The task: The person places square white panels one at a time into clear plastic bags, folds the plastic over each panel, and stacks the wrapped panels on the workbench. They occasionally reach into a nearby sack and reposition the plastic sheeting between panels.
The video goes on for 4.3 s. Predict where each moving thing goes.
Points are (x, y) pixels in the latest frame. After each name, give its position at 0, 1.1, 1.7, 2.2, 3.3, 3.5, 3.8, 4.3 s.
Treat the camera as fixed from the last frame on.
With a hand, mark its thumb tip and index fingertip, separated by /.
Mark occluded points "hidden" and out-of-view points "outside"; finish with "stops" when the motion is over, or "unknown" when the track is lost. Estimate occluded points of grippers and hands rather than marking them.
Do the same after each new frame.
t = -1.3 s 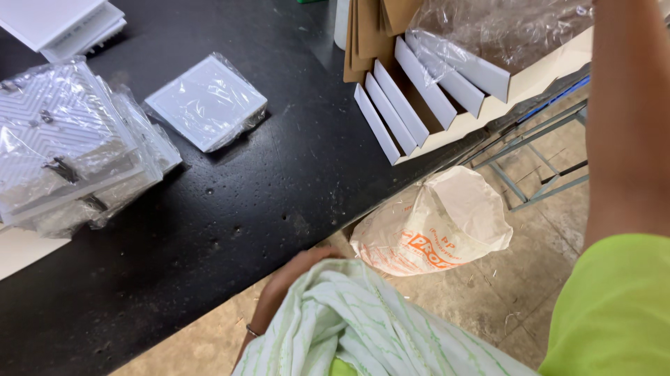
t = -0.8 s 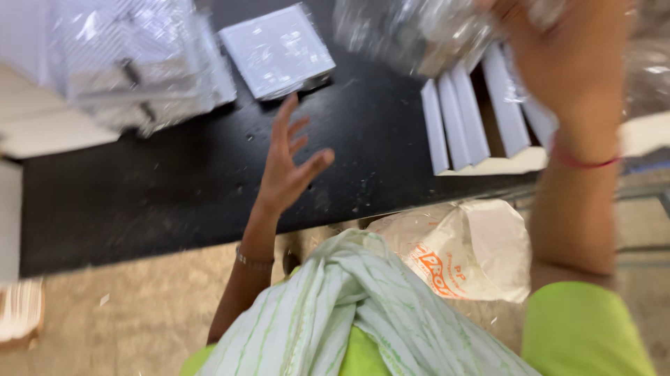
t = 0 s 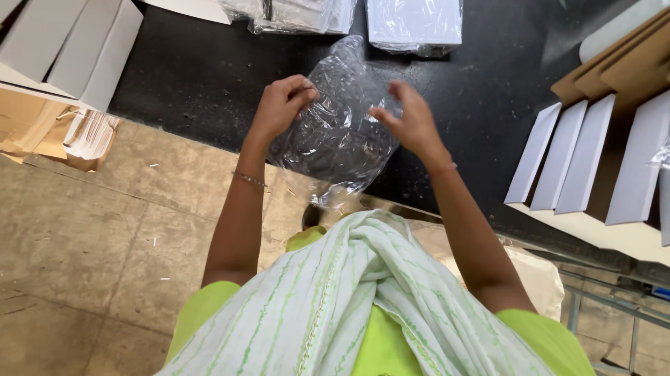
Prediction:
clear plastic bag: (337, 123) (310, 119) (293, 120) (300, 108) (300, 117) stops
left hand: (319, 89)/(317, 94) (257, 103)/(249, 89) (223, 102)/(212, 95) (237, 76)/(234, 69) (300, 88)/(286, 61) (301, 83)/(287, 55) (301, 80)/(288, 54) (300, 77)/(285, 52)
right hand: (368, 106)/(389, 78) (312, 137)/(298, 125) (260, 115)/(251, 65) (303, 124)/(293, 77) outside outside outside outside

